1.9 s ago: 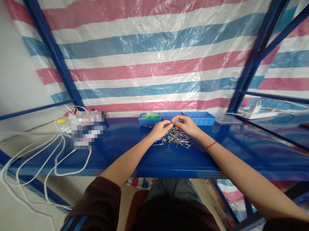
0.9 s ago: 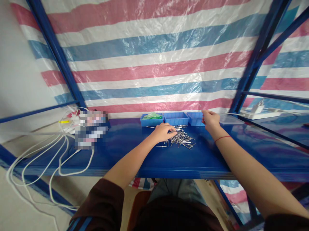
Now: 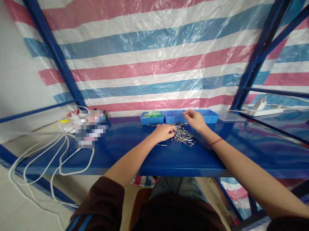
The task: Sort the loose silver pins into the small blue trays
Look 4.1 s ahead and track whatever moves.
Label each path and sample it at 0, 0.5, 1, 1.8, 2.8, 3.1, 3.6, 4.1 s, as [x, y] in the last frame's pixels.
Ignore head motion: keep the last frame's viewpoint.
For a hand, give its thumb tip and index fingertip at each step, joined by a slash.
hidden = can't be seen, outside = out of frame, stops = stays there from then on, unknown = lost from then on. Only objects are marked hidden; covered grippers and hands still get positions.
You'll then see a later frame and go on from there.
silver pin: hidden hidden hidden hidden [174, 122] [174, 122] [173, 122] [194, 108]
left hand: [172, 133]/[176, 132] [171, 123]/[172, 121] [175, 125]/[175, 126] [176, 133]/[174, 133] [173, 123]/[174, 125] [175, 124]/[175, 125] [173, 119]/[173, 120] [176, 128]/[176, 124]
right hand: [185, 115]/[183, 115] [175, 121]/[173, 120] [174, 121]/[172, 122] unknown

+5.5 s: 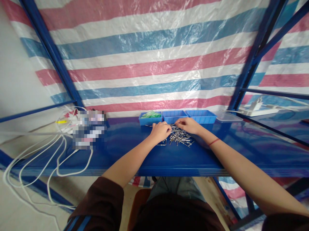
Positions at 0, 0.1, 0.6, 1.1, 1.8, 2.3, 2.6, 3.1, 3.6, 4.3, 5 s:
silver pin: hidden [172, 126] [172, 120] [174, 121] [172, 119] [189, 111] hidden hidden hidden hidden hidden
left hand: [170, 130]/[171, 132] [171, 127]/[172, 129] [172, 122]/[171, 120] [174, 124]/[175, 124] [171, 121]/[171, 120] [174, 128]/[173, 127] [173, 133]/[172, 133] [170, 128]/[170, 130] [170, 123]/[171, 125] [171, 123]/[170, 123] [170, 126]/[172, 125]
right hand: [177, 125]/[175, 127] [176, 126]/[174, 127] [173, 121]/[172, 122] [175, 118]/[175, 120] [174, 119]/[173, 119] [190, 111]/[190, 115] [202, 109]/[201, 114] [175, 121]/[177, 124] [172, 123]/[171, 123] [173, 120]/[171, 120] [177, 123]/[173, 125]

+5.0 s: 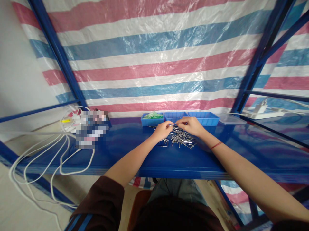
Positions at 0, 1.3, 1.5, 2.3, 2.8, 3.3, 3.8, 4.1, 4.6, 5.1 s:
silver pin: [174, 124] [184, 116] hidden hidden hidden hidden hidden hidden hidden hidden
left hand: [172, 127]/[174, 126] [174, 126]/[172, 119] [174, 131]/[174, 130] [173, 125]/[174, 126] [176, 125]/[176, 126] [173, 121]/[172, 118] [161, 122]/[163, 117] stops
right hand: [179, 124]/[175, 126] [184, 117]/[186, 120] [198, 111]/[199, 115] [174, 126]/[172, 125] [174, 122]/[175, 123] [178, 121]/[179, 124] [189, 117]/[189, 112] [186, 119]/[184, 119] [185, 121]/[183, 119] [195, 121]/[193, 120]

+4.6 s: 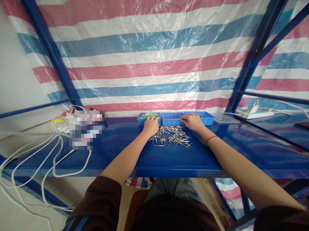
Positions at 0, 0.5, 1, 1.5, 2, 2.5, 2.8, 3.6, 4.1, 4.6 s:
left hand: [157, 123]/[159, 117] [158, 123]/[159, 117] [170, 130]/[171, 125] [171, 132]/[171, 133] [172, 125]/[171, 125] [170, 120]/[169, 119] [173, 123]/[174, 123] [173, 129]/[174, 124] [174, 134]/[172, 133] [169, 129]/[169, 131]
right hand: [181, 120]/[180, 118] [191, 120]/[189, 119] [186, 117]/[184, 113] [176, 123]/[174, 125] [173, 127]/[171, 127] [172, 122]/[173, 123] [173, 119]/[173, 120] [193, 109]/[191, 113] [184, 112]/[183, 113] [174, 125]/[174, 126]

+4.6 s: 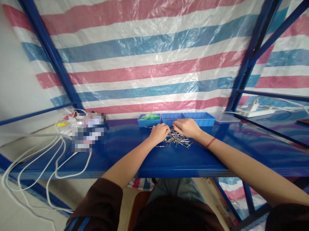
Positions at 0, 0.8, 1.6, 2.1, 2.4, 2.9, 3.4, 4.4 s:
silver pin: hidden [170, 119] [171, 120] [171, 117] [197, 111] hidden hidden hidden
left hand: [169, 130]/[169, 131] [167, 119]/[167, 120] [170, 120]/[171, 120] [168, 120]/[168, 118] [175, 132]/[174, 129] [172, 134]/[173, 136] [171, 133]/[172, 135] [173, 128]/[174, 128]
right hand: [173, 126]/[174, 127] [172, 119]/[172, 123] [169, 124]/[171, 129] [176, 116]/[177, 120] [194, 111]/[196, 111] [179, 122]/[179, 124] [177, 126]/[177, 129] [172, 125]/[172, 126]

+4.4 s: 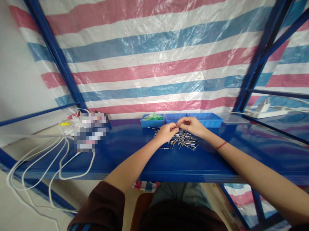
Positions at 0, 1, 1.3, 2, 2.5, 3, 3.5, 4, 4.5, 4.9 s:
left hand: [178, 129]/[178, 129] [180, 136]/[178, 134] [180, 138]/[179, 137] [177, 128]/[178, 127] [176, 124]/[176, 126] [178, 128]/[178, 129] [176, 124]/[174, 124] [180, 134]/[180, 132] [179, 137]/[179, 137] [176, 131]/[177, 132]
right hand: [177, 125]/[177, 126] [202, 110]/[200, 115] [193, 112]/[193, 118] [178, 131]/[176, 131] [176, 126]/[173, 123] [176, 124]/[176, 125] [178, 124]/[177, 125] [202, 110]/[202, 113] [181, 128]/[181, 130] [180, 133]/[177, 134]

